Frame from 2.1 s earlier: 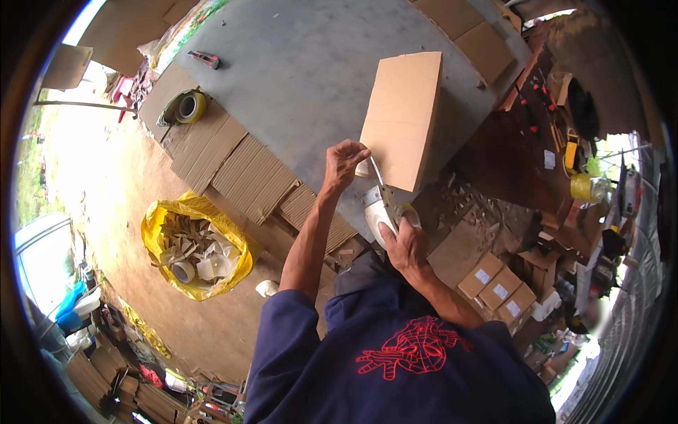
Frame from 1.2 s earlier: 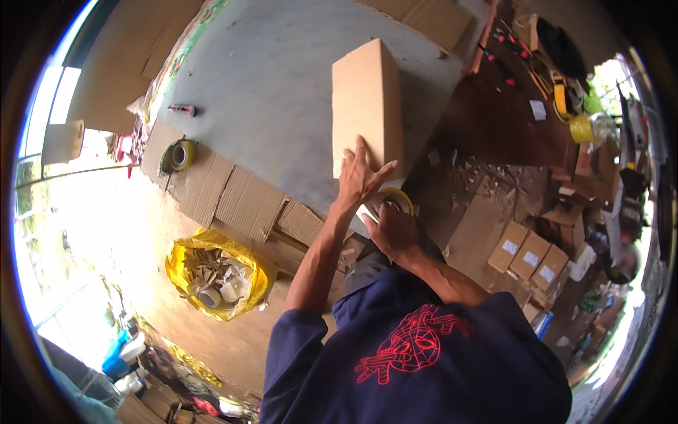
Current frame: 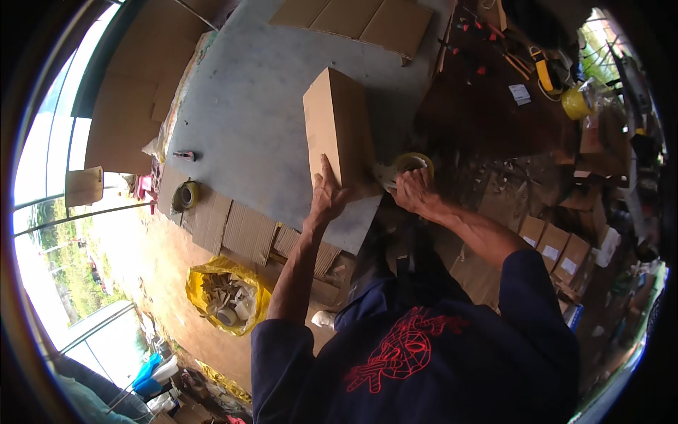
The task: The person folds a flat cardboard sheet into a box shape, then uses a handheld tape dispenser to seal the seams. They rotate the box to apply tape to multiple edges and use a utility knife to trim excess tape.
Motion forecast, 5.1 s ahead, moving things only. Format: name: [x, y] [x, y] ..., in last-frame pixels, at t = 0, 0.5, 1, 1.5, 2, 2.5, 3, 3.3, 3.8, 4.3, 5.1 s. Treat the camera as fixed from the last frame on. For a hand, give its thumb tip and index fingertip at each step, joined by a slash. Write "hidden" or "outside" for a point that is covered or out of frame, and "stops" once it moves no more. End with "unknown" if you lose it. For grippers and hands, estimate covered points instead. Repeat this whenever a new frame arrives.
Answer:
white handheld tape dispenser: [403, 173] [409, 171] [428, 186] [427, 178] [417, 191] [395, 203] [375, 210] [368, 204] [372, 200] [362, 200] [371, 208]
left hand: [349, 191]/[319, 156] [355, 184]/[325, 153] [383, 212]/[382, 193] [354, 199]/[357, 203] [296, 176]/[301, 174] [341, 204]/[334, 203] [338, 195]/[344, 200] [300, 179]/[302, 182] [306, 180]/[304, 185] [308, 186]/[305, 186] [333, 165]/[318, 169]
right hand: [391, 189]/[402, 181] [401, 170]/[405, 182] [423, 181]/[438, 190] [437, 180]/[430, 178] [428, 194]/[419, 189] [408, 204]/[406, 201] [385, 214]/[386, 209] [376, 209]/[377, 211] [383, 207]/[379, 204] [369, 200]/[367, 198] [378, 208]/[372, 205]

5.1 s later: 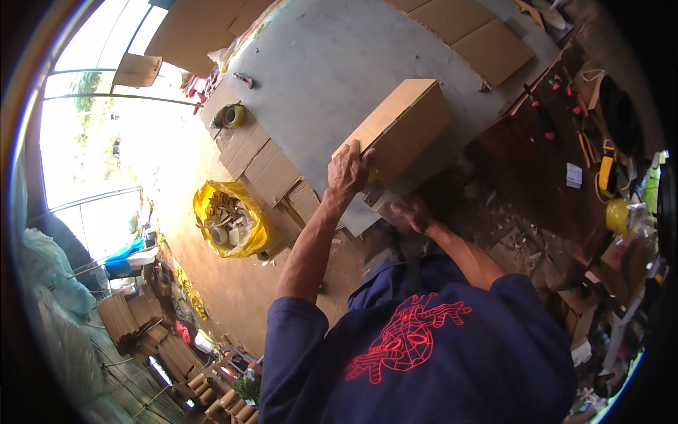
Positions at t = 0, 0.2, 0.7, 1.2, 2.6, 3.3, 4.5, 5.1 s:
brown cardboard box: [396, 131] [399, 134] [385, 127] [362, 106] [386, 136] [375, 128] [386, 136] [388, 136]
white handheld tape dispenser: [388, 205] [405, 220] [396, 209] [363, 186] [406, 224] [387, 215] [373, 205] [404, 222]
left hand: [372, 151]/[357, 148] [367, 151]/[353, 153] [345, 126]/[342, 137] [314, 100]/[312, 115] [372, 149]/[363, 124] [341, 122]/[333, 139] [342, 135]/[342, 140] [361, 151]/[347, 144]
right hand: [393, 208]/[390, 202] [409, 224]/[410, 220] [400, 212]/[398, 212] [369, 190]/[367, 184] [410, 228]/[412, 220] [393, 222]/[405, 226] [375, 209]/[384, 206] [407, 223]/[404, 218]

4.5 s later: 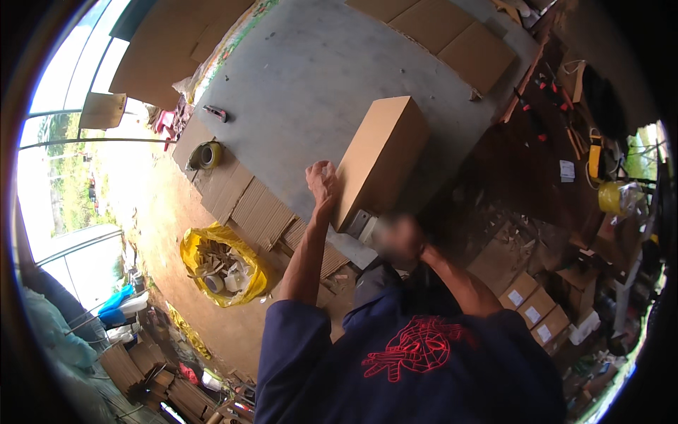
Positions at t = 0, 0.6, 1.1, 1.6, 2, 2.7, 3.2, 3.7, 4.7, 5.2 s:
brown cardboard box: [380, 159] [385, 162] [374, 156] [329, 138] [370, 149] [358, 154] [351, 154] [360, 158] [371, 151] [369, 148]
white handheld tape dispenser: [373, 231] [410, 247] [399, 244] [348, 220] [366, 222] [363, 228] [358, 220] [386, 241] [379, 223] [383, 222]
left hand: [334, 163]/[333, 168] [362, 182]/[344, 175] [337, 160]/[330, 174] [286, 136]/[286, 153] [329, 173]/[328, 164] [355, 211]/[322, 195] [358, 210]/[318, 195] [354, 209]/[318, 190] [349, 209]/[330, 193] [356, 196]/[339, 187]
right hand: [376, 235]/[384, 230] [414, 248]/[409, 242] [403, 250]/[404, 236] [358, 224]/[357, 216] [372, 233]/[377, 230] [368, 227]/[373, 237] [351, 204]/[352, 208] [389, 237]/[391, 246] [380, 218]/[383, 225] [376, 212]/[384, 213]

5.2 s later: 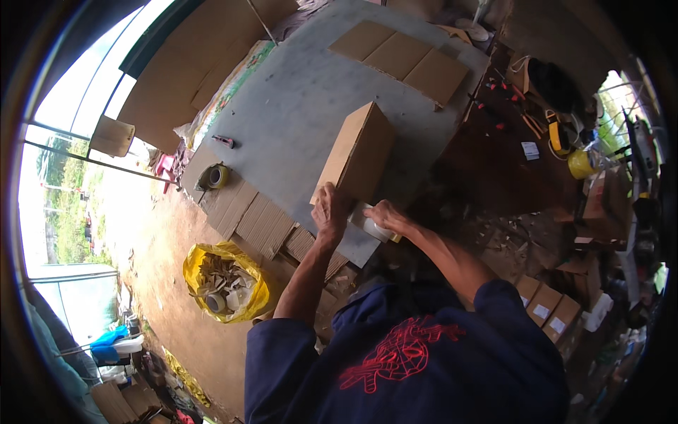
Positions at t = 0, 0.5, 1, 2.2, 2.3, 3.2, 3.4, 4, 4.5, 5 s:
brown cardboard box: [356, 154] [355, 153] [360, 155] [354, 156] [354, 156] [348, 162] [349, 162] [350, 170] [358, 160] [356, 160]
white handheld tape dispenser: [375, 223] [380, 214] [409, 215] [401, 192] [402, 191] [384, 186] [382, 185] [382, 188] [385, 189] [413, 208]
left hand: [349, 195]/[333, 189] [344, 188]/[336, 182] [344, 188]/[333, 181] [367, 168]/[366, 172] [348, 159]/[346, 161] [342, 161]/[339, 161] [344, 159]/[341, 161] [353, 162]/[346, 165] [351, 154]/[344, 162] [348, 152]/[343, 157]
right hand: [368, 212]/[376, 215] [365, 200]/[369, 199] [405, 210]/[415, 217] [410, 197]/[407, 196] [407, 192]/[406, 195] [388, 186]/[388, 194] [387, 185]/[388, 193] [378, 187]/[381, 187] [389, 188]/[389, 193] [415, 206]/[417, 212]

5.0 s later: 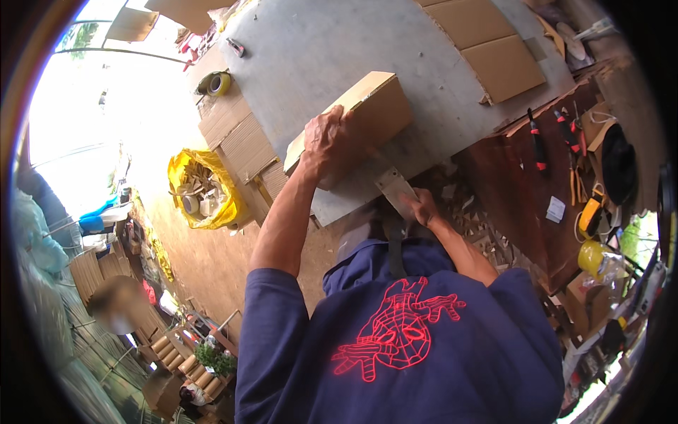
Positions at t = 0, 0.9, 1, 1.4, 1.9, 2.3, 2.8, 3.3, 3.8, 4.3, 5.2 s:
brown cardboard box: [354, 124] [333, 108] [328, 102] [346, 122] [361, 139] [365, 145] [380, 162] [382, 149] [382, 157] [386, 164] [376, 138]
white handheld tape dispenser: [399, 194] [371, 162] [360, 155] [354, 158] [365, 176] [396, 211] [407, 218] [406, 232] [403, 228] [395, 217] [391, 212]
left hand: [348, 113]/[342, 113] [309, 70]/[301, 90] [302, 65]/[294, 85] [326, 96]/[318, 103] [333, 145]/[335, 137] [331, 141]/[330, 141] [378, 160]/[371, 139] [345, 165]/[361, 142] [354, 164]/[368, 139] [370, 161]/[381, 135] [359, 98]/[343, 109]
right hand: [401, 195]/[402, 199] [374, 165]/[373, 167] [366, 157]/[365, 159] [359, 161]/[360, 164] [371, 179]/[372, 181] [399, 217]/[396, 211] [408, 223]/[407, 221] [410, 239]/[405, 236] [407, 233]/[402, 231] [399, 221]/[395, 221] [396, 217]/[392, 215]

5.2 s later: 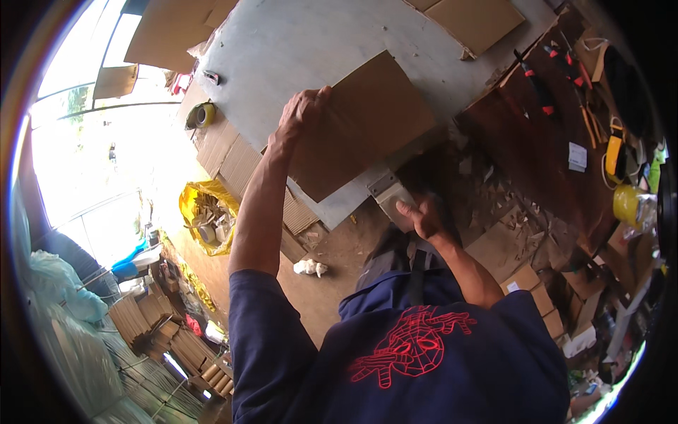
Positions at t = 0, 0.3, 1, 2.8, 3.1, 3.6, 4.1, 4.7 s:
brown cardboard box: [358, 125] [355, 122] [344, 120] [334, 143] [325, 137] [311, 125] [332, 136] [322, 140]
white handheld tape dispenser: [394, 199] [391, 195] [390, 192] [406, 205] [396, 205] [375, 189] [347, 174] [366, 187]
left hand: [327, 89]/[318, 105] [324, 83]/[318, 103] [324, 78]/[319, 98] [314, 134]/[311, 128] [295, 118]/[296, 132] [272, 99]/[272, 124] [297, 115]/[293, 123] [322, 153]/[313, 132]
right hand: [399, 204]/[396, 202] [396, 198]/[392, 197] [393, 193]/[390, 196] [411, 209]/[412, 213] [401, 208]/[400, 210] [378, 190]/[381, 193] [344, 173]/[352, 174] [369, 193]/[371, 185]

